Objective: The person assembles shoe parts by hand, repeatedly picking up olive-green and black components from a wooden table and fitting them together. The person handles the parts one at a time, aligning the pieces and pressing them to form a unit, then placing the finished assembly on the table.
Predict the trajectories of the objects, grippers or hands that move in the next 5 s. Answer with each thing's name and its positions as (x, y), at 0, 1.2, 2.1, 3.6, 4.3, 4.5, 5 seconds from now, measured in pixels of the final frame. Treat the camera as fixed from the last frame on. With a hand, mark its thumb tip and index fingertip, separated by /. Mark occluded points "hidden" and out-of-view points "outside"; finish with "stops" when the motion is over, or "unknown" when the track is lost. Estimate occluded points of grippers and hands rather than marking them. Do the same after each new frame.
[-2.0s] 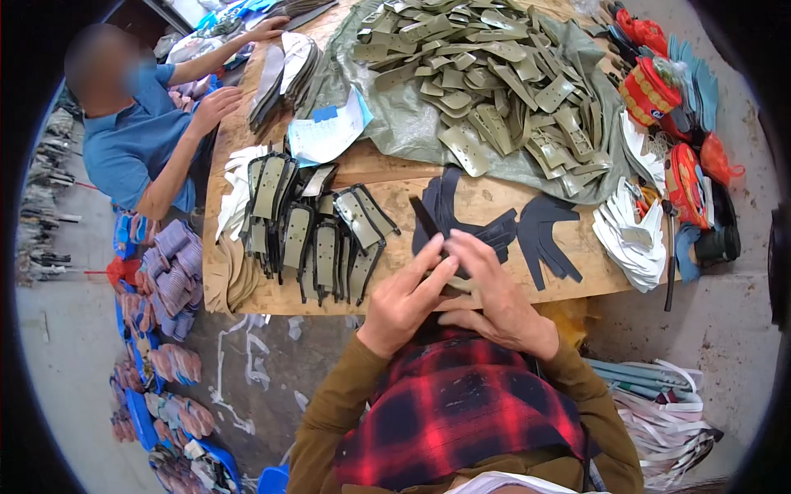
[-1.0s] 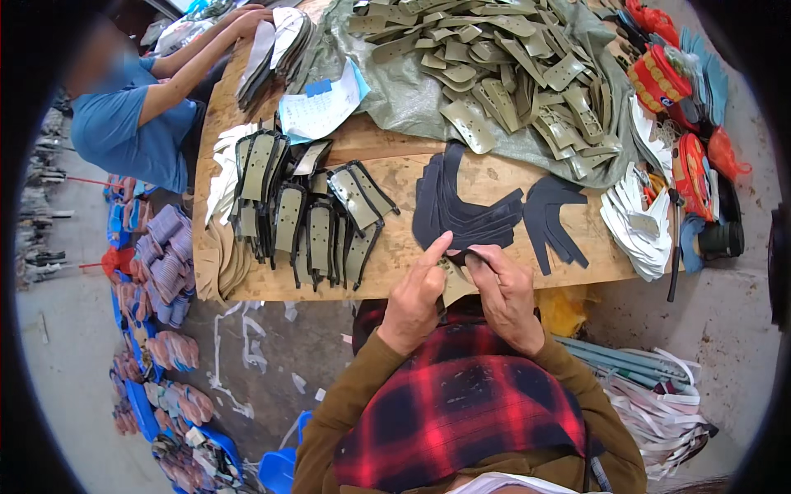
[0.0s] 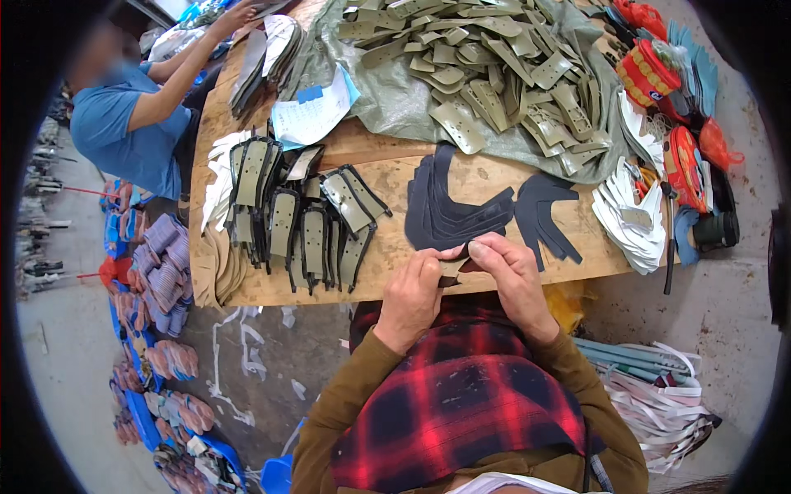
olive-green perforated plate: (452, 268) (476, 273) (492, 307) (468, 246) (450, 266) (449, 270) (461, 249)
black V-shaped fabric piece: (460, 253) (488, 257) (491, 290) (477, 222) (452, 245) (444, 254) (464, 215)
left hand: (432, 277)/(438, 258) (461, 277)/(461, 272) (456, 323)/(453, 291) (454, 261)/(462, 251) (421, 240)/(458, 284) (416, 247)/(483, 274) (455, 276)/(466, 282)
right hand: (475, 247)/(458, 249) (475, 229)/(481, 252) (469, 312)/(496, 306) (476, 244)/(460, 218) (472, 226)/(462, 220) (470, 228)/(468, 234) (452, 241)/(447, 219)

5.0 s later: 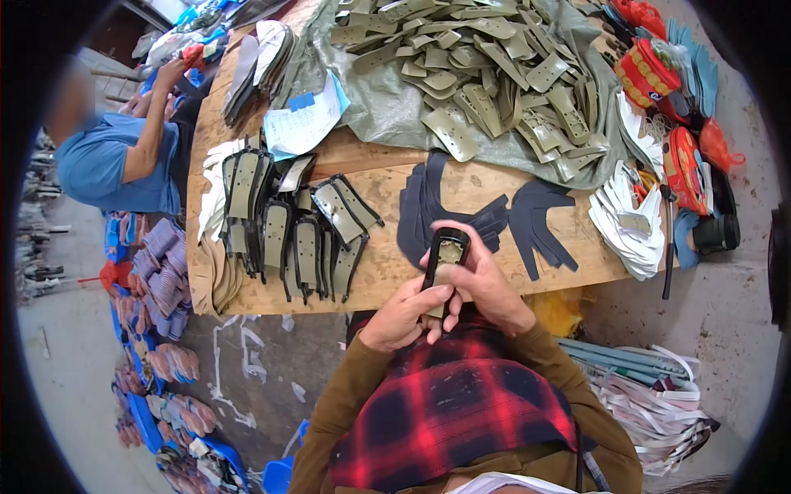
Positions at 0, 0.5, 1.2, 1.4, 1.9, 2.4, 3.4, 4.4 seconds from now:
olive-green perforated plate: (445, 269) (324, 195) (356, 190) stops
black V-shaped fabric piece: (447, 236) (328, 172) (355, 163) stops
olive-green perforated plate: (451, 133) (451, 133) (451, 133) (451, 133) (451, 133) (448, 134) (563, 167) (471, 249)
black V-shaped fabric piece: (440, 212) (440, 212) (438, 223) (434, 215) (414, 245) (421, 209) (411, 210) (421, 248)
left hand: (446, 287)/(458, 293) (343, 217)/(309, 191) (402, 250)/(389, 230) (386, 233)/(372, 214) (404, 249)/(425, 250) (408, 216)/(422, 210) (409, 214)/(419, 195) (416, 255)/(440, 237)
right hand: (443, 253)/(439, 229) (465, 243)/(464, 228) (434, 261)/(438, 252) (469, 227)/(471, 223) (455, 207)/(457, 192) (452, 136)/(467, 131) (565, 178)/(558, 166) (465, 266)/(466, 237)

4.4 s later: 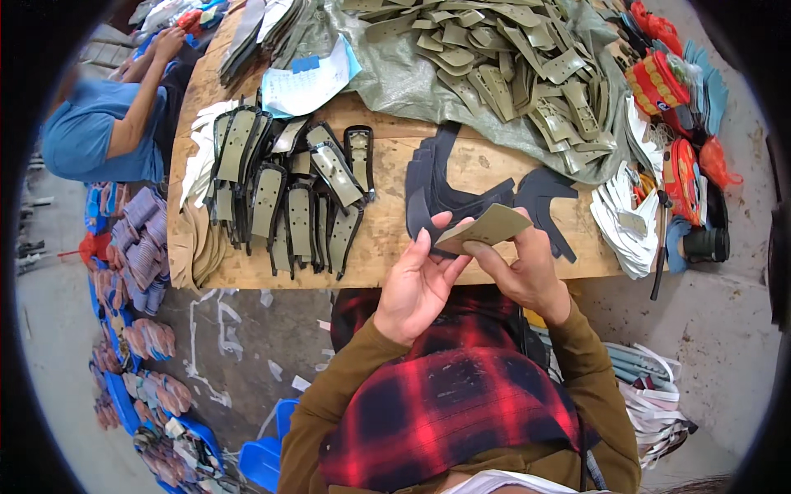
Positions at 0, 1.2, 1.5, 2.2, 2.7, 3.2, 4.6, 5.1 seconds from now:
olive-green perforated plate: (484, 230) (473, 251) (464, 272) (467, 262) (470, 258) (453, 268) (445, 244) (441, 277)
black V-shaped fabric piece: (426, 225) (426, 212) (426, 235) (443, 259) (444, 250) (429, 259) (454, 223) (473, 235)
left hand: (421, 231)/(447, 215) (422, 219)/(444, 212) (424, 242)/(412, 251) (431, 268)/(443, 247) (444, 254)/(457, 245) (438, 206)/(454, 231) (453, 262)/(448, 238) (435, 266)/(428, 254)
right hand: (475, 247)/(480, 217) (466, 262)/(474, 241) (469, 284)/(470, 264) (465, 276)/(470, 260) (459, 284)/(460, 244) (450, 285)/(443, 236) (460, 211)/(436, 213) (471, 229)/(456, 228)

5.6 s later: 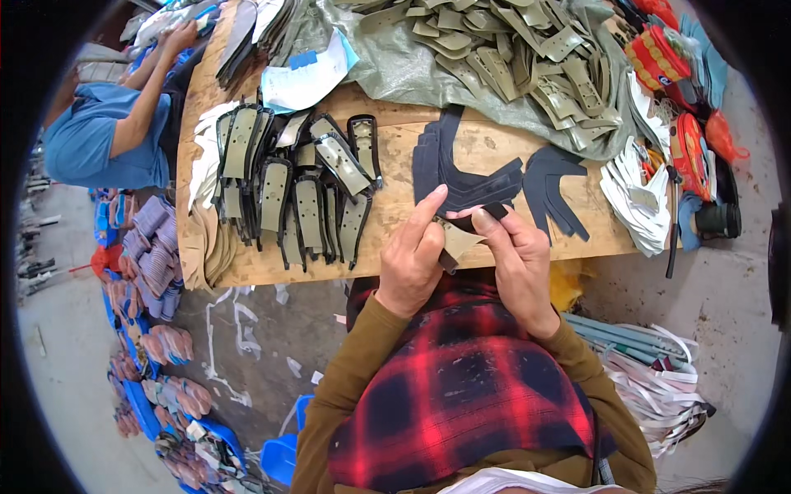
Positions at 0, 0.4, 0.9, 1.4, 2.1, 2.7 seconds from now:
olive-green perforated plate: (459, 242) (459, 224) (465, 264) (462, 253) (486, 307) (469, 276)
black V-shaped fabric piece: (475, 216) (477, 226) (452, 240) (470, 234) (469, 288) (450, 261)
left hand: (442, 232)/(437, 227) (442, 229)/(441, 220) (482, 264)/(489, 259) (445, 202)/(453, 222) (480, 312)/(461, 303) (450, 275)/(450, 282)
right hand: (479, 217)/(462, 213) (542, 213)/(510, 202) (480, 225)/(486, 242) (465, 212)/(476, 230) (483, 292)/(483, 286) (461, 243)/(468, 238)

